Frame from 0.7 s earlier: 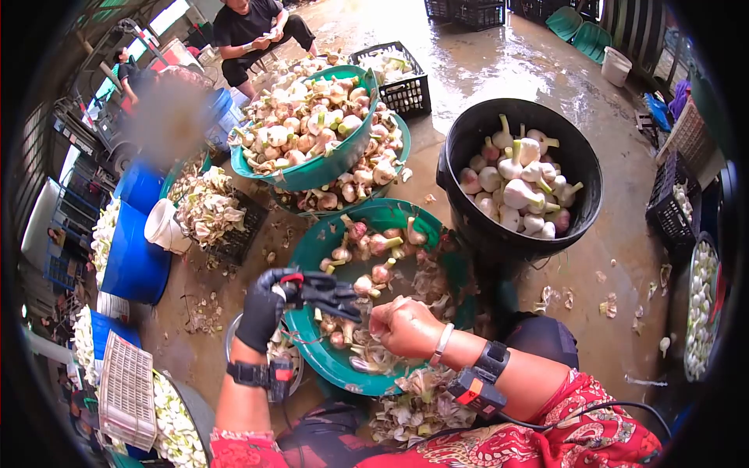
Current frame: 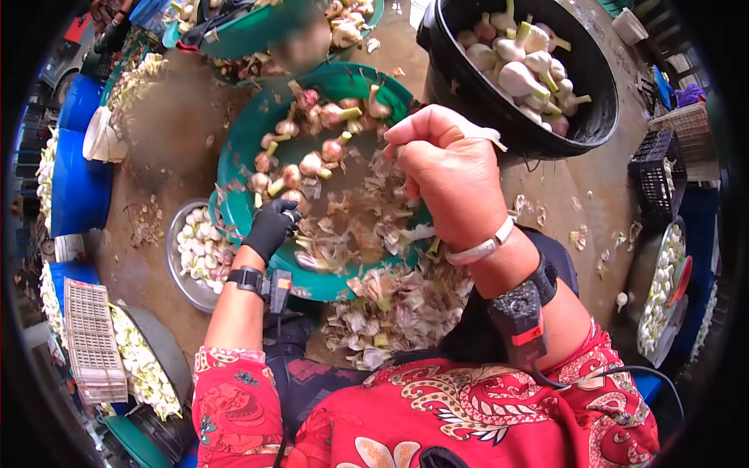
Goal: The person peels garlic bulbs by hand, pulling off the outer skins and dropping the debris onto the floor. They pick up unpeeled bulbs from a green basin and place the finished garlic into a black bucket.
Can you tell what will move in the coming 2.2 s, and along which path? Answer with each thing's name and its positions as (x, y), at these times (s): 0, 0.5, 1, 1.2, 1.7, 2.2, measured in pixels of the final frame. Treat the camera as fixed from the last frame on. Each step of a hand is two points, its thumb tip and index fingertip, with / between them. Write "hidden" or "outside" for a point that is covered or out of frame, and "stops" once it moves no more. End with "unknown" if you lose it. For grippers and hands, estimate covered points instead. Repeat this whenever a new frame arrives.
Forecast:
garlic bulb with stalk: (295, 202) (307, 196) (326, 186) (314, 201) (323, 221) (335, 264)
left hand: (297, 209)/(296, 202) (333, 168)/(320, 157) (269, 173)/(292, 179) (267, 236)/(286, 229) (283, 256)/(300, 236) (310, 261)/(306, 231)
right hand: (404, 153)/(390, 142) (384, 154)/(381, 146) (315, 231)/(314, 147) (305, 261)/(297, 182) (320, 262)/(310, 214) (339, 260)/(311, 283)

